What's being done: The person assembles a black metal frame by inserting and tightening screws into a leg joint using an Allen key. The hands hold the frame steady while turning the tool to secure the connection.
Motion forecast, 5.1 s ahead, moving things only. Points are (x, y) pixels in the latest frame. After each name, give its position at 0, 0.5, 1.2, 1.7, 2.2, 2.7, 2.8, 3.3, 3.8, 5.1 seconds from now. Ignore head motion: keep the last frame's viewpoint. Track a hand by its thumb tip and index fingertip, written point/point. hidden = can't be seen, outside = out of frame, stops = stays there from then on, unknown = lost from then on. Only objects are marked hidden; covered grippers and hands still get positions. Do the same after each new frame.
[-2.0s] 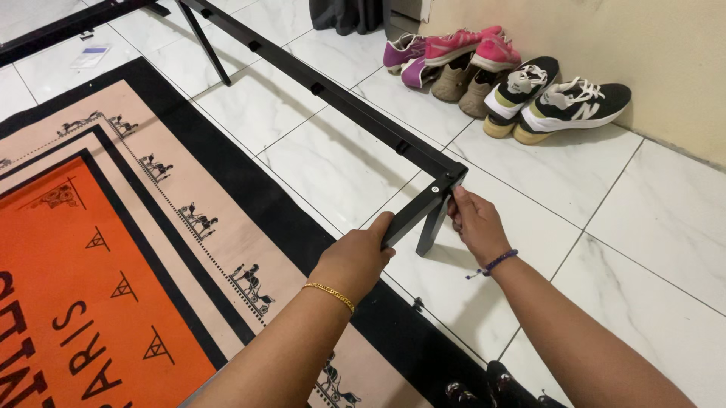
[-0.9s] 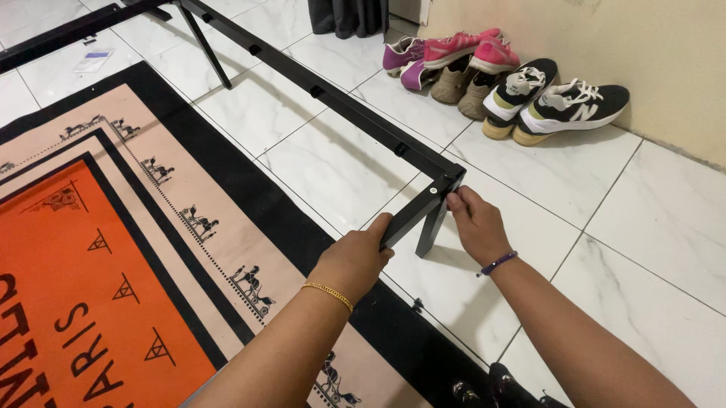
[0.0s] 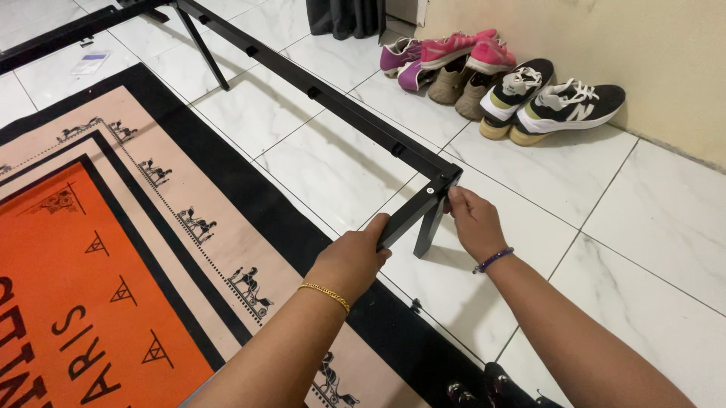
right hand: (450, 187)/(445, 207) (452, 183)/(449, 216) (441, 176)/(440, 161) (439, 178)/(439, 169) (434, 176)/(451, 172) (441, 178)/(448, 172) (447, 178)/(443, 164) (440, 178)/(438, 172) (444, 190)/(439, 163) (389, 241)/(390, 213)

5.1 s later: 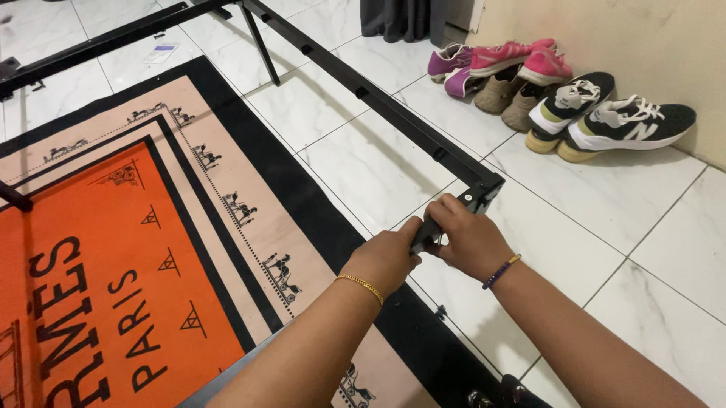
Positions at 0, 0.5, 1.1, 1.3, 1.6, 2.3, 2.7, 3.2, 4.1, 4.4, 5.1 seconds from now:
silver Allen key: hidden hidden (508, 212) (507, 213) (503, 211) (502, 238) (499, 223) (495, 224) (478, 227) (476, 224) (506, 205)
right hand: (426, 246)/(430, 218) (545, 203)/(518, 191) (539, 211)/(530, 204) (535, 218)/(528, 212) (528, 219)/(524, 211) (507, 218)/(509, 209) (493, 209)/(496, 207) (491, 209)/(496, 208) (488, 220)/(490, 206) (485, 222)/(489, 210) (489, 219)/(500, 200)

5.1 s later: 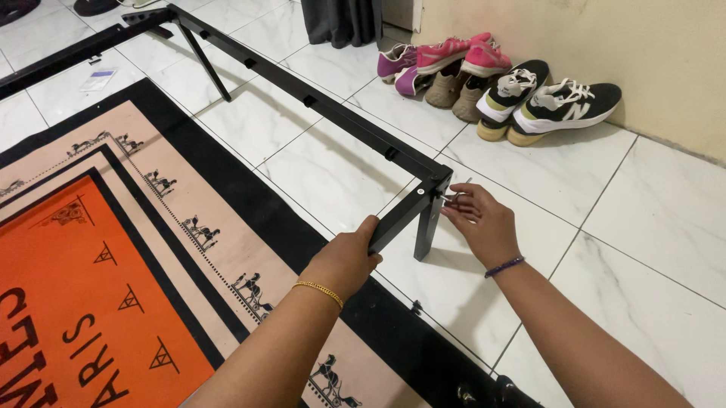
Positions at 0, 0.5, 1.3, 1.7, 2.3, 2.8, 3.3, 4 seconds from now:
silver Allen key: (457, 194) (444, 197) (432, 205) (445, 187) (460, 185) (462, 183) (443, 205) (441, 196)
right hand: (443, 209)/(451, 190) (443, 201)/(445, 199) (436, 212)/(438, 202) (437, 197)/(451, 178) (453, 186)/(463, 175) (460, 190)/(458, 177) (440, 212)/(438, 209) (439, 205)/(448, 212)

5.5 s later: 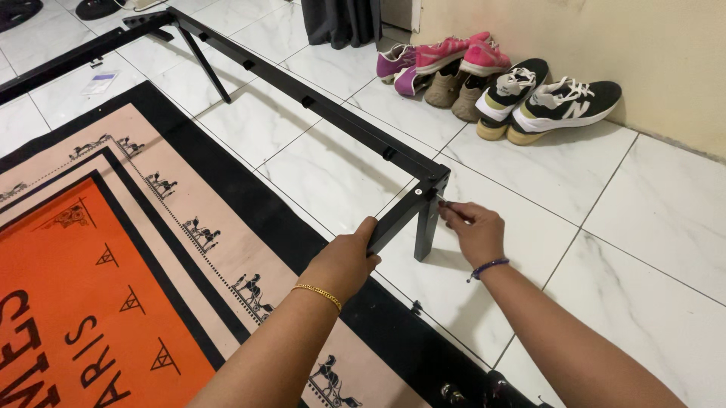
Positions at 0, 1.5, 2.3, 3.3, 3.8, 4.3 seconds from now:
silver Allen key: (441, 202) (456, 190) (451, 197) (444, 201) stops
right hand: (445, 212)/(445, 205) (466, 174)/(469, 173) (443, 206)/(459, 186) (460, 193)/(449, 211) (453, 199)/(451, 203) (453, 198)/(452, 202)

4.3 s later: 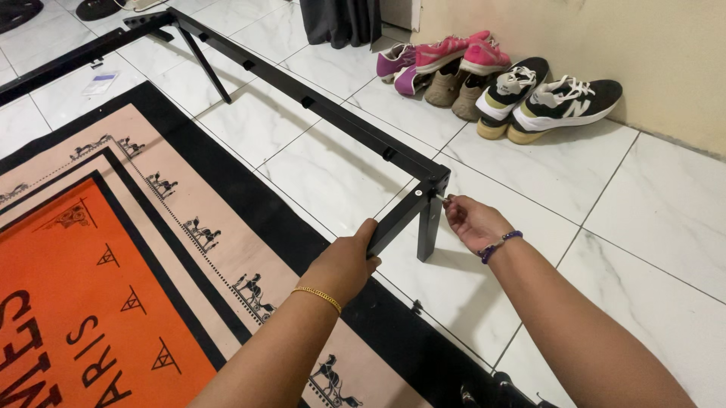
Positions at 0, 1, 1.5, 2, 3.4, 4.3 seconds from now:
silver Allen key: (444, 199) (444, 198) (446, 160) (437, 168) (439, 174) (399, 172)
right hand: (454, 197)/(452, 201) (449, 205)/(451, 202) (460, 170)/(457, 160) (446, 172)/(438, 167) (441, 185)/(435, 172) (408, 172)/(413, 168)

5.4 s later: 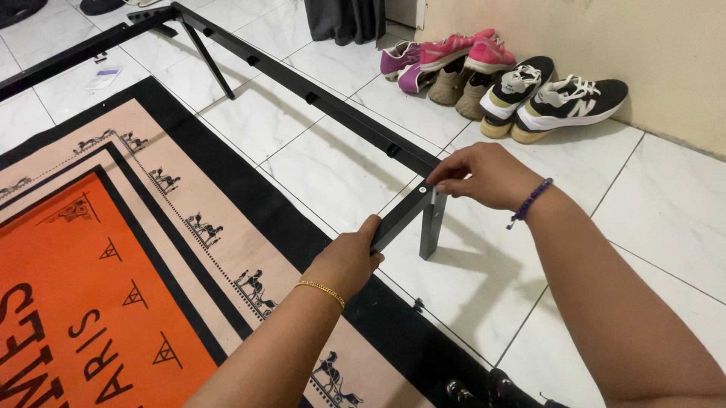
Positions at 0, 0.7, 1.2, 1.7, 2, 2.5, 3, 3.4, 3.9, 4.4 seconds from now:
silver Allen key: (433, 194) (440, 162) (446, 183) (451, 188) (447, 188) (451, 188) (451, 188) (440, 186) (430, 188) (421, 185)
right hand: (440, 191)/(432, 181) (439, 149)/(441, 147) (452, 189)/(443, 178) (458, 205)/(436, 183) (450, 204)/(436, 184) (455, 198)/(427, 178) (456, 200)/(427, 178) (445, 196)/(431, 176) (430, 197)/(433, 178) (418, 191)/(433, 175)

